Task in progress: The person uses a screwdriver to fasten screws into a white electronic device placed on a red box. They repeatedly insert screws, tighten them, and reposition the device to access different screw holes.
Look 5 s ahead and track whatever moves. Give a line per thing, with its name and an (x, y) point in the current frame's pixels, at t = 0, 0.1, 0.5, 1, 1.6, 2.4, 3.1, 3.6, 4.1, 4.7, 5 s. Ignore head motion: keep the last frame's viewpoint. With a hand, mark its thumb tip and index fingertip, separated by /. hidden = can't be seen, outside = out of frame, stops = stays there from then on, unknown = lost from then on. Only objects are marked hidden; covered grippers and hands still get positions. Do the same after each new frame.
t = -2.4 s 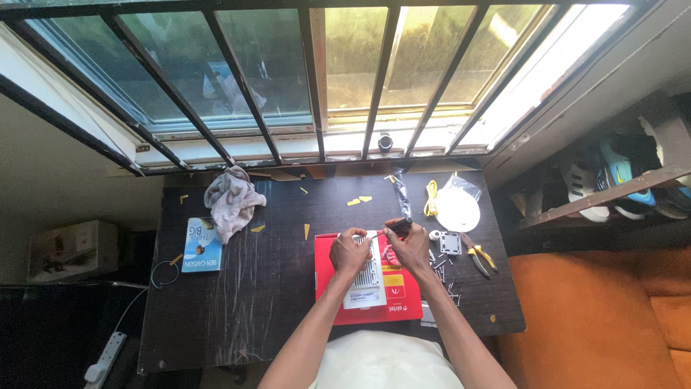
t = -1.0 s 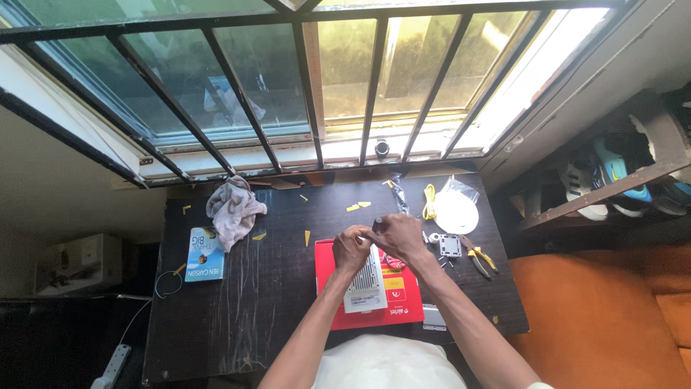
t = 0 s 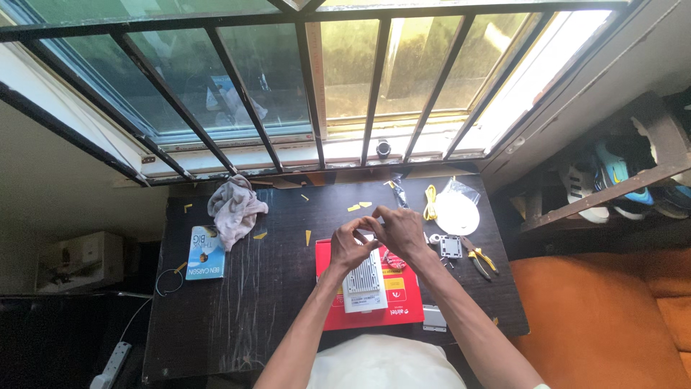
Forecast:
left hand: (383, 244)/(373, 229) (384, 238)/(374, 231) (374, 231)/(379, 225) (388, 240)/(376, 228) (376, 227)/(379, 229) (385, 237)/(378, 226) (367, 241)/(375, 221) (385, 234)/(379, 224) (374, 242)/(376, 219) (386, 236)/(375, 225) (382, 236)/(378, 224)
right hand: (367, 221)/(378, 222) (364, 215)/(378, 223) (375, 229)/(370, 222) (366, 213)/(388, 232) (378, 225)/(374, 221) (373, 212)/(386, 228) (373, 224)/(387, 226) (372, 214)/(389, 234) (376, 226)/(378, 225) (372, 212)/(384, 227) (370, 229)/(375, 218)

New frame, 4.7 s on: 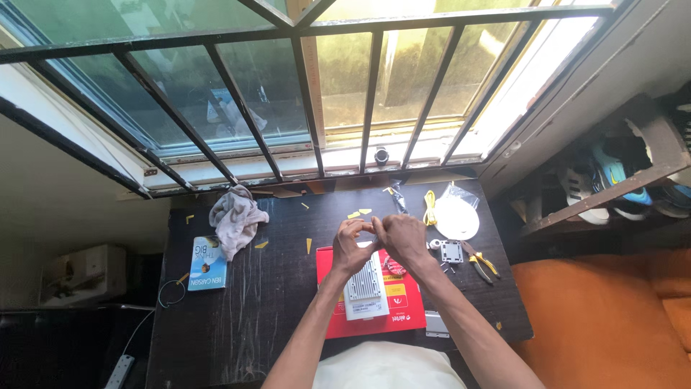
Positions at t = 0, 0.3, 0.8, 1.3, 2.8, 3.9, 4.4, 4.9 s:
black-handled screwdriver: (382, 229) (382, 229) hidden hidden hidden hidden hidden (385, 262)
left hand: (386, 242)/(375, 231) (382, 242)/(378, 231) (381, 273)/(365, 241) (380, 275)/(362, 244) (379, 271)/(362, 245) (378, 271)/(362, 245) (378, 269)/(362, 244) (342, 266)/(336, 253)
right hand: (372, 219)/(384, 233) (370, 236)/(374, 225) (380, 245)/(377, 235) (377, 237)/(388, 244) (376, 242)/(379, 239) (376, 244)/(382, 241) (376, 239)/(384, 234) (388, 255)/(380, 252)

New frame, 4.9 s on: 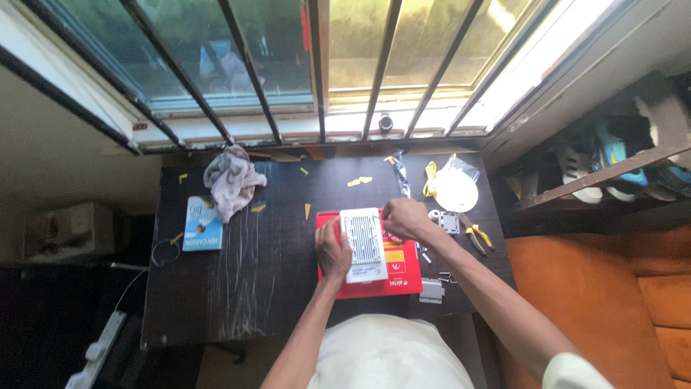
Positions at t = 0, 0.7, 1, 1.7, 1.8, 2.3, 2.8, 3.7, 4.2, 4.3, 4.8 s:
black-handled screwdriver: (387, 229) (403, 255) (404, 255) (401, 261) (401, 261) (401, 261) (401, 261) (401, 261) (401, 261) (401, 261) hidden
small metal screw: hidden hidden hidden hidden hidden hidden hidden hidden (381, 245) (376, 248) (359, 255)
left hand: (343, 232)/(338, 219) (345, 267)/(354, 250) (346, 270)/(355, 251) (355, 264)/(350, 249) (356, 264)/(349, 249) (355, 264)/(351, 250) (356, 265)/(351, 249) (359, 259)/(349, 245) (380, 249)/(379, 247) (373, 249)/(371, 248) (357, 256)/(360, 256)
right hand: (391, 222)/(382, 220) (397, 260)/(401, 250) (398, 258)/(402, 249) (416, 242)/(414, 238) (423, 235)/(420, 229) (418, 234)/(418, 232) (419, 235)/(417, 229) (407, 233)/(410, 234) (381, 243)/(383, 252) (377, 244)/(378, 253) (362, 255)/(361, 253)

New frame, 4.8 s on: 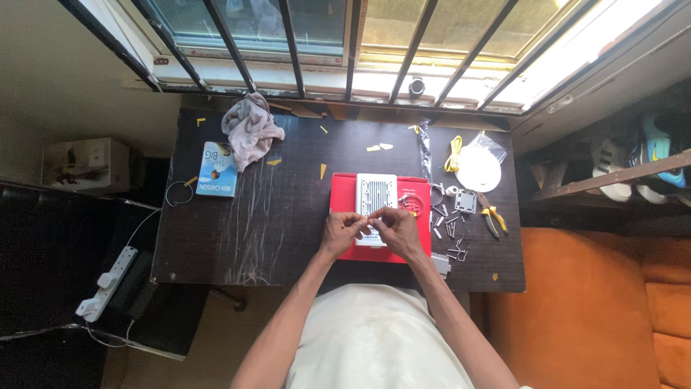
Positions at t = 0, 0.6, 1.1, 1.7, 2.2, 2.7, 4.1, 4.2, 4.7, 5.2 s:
black-handled screwdriver: hidden hidden hidden (403, 230) (413, 226) (414, 200) (390, 208) (389, 209) (386, 208) (379, 207)
left hand: (366, 221)/(369, 222) (349, 225)/(352, 220) (351, 225)/(353, 219) (357, 215)/(355, 209) (386, 211)/(380, 199) (376, 216)/(377, 217) (364, 220)/(361, 218) (364, 221)/(362, 220) (364, 220)/(361, 218) (365, 225)/(365, 216)
right hand: (372, 221)/(371, 219) (365, 221)/(366, 221) (361, 222)/(364, 221) (402, 228)/(411, 224) (414, 229)/(414, 224) (416, 200)/(411, 198) (379, 212)/(381, 207) (379, 215)/(379, 207) (380, 214)/(382, 205) (364, 216)/(382, 212)

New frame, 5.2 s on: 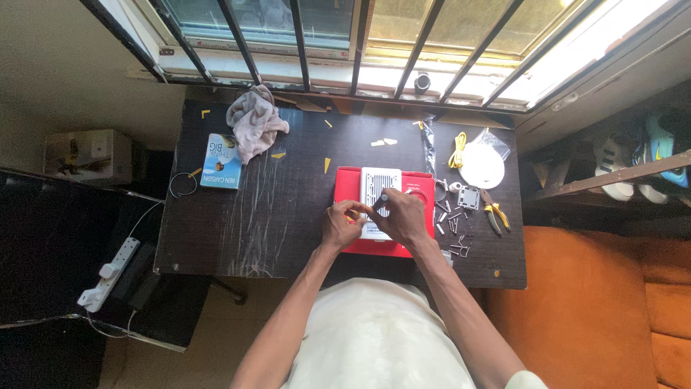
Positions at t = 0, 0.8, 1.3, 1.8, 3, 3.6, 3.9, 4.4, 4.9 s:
left hand: (365, 220)/(366, 211) (371, 213)/(371, 208) (376, 222)/(367, 205) (370, 211)/(369, 203) (377, 213)/(381, 198) (389, 222)/(374, 205) (383, 217)/(381, 205) (364, 213)/(377, 195) (360, 224)/(365, 204)
right hand: (365, 210)/(383, 207) (380, 208)/(367, 192) (364, 203)/(385, 207) (371, 212)/(370, 184) (381, 210)/(378, 195) (371, 205)/(398, 216) (381, 192)/(393, 214) (373, 213)/(375, 203) (365, 199)/(377, 219)

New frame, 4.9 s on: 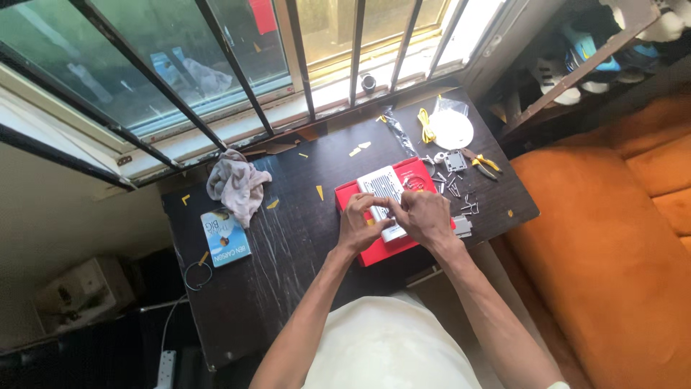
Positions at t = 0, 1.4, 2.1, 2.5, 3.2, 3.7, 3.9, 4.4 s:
left hand: (390, 224)/(386, 205) (402, 215)/(396, 205) (394, 219)/(397, 198) (396, 212)/(392, 198) (378, 218)/(372, 205) (396, 233)/(386, 226) (402, 231)/(386, 225) (396, 219)/(379, 225)
right hand: (386, 201)/(404, 212) (395, 190)/(411, 204) (393, 200)/(414, 199) (394, 195)/(413, 199) (392, 198)/(412, 200) (393, 205)/(403, 205) (401, 213)/(401, 208) (384, 207)/(395, 207)

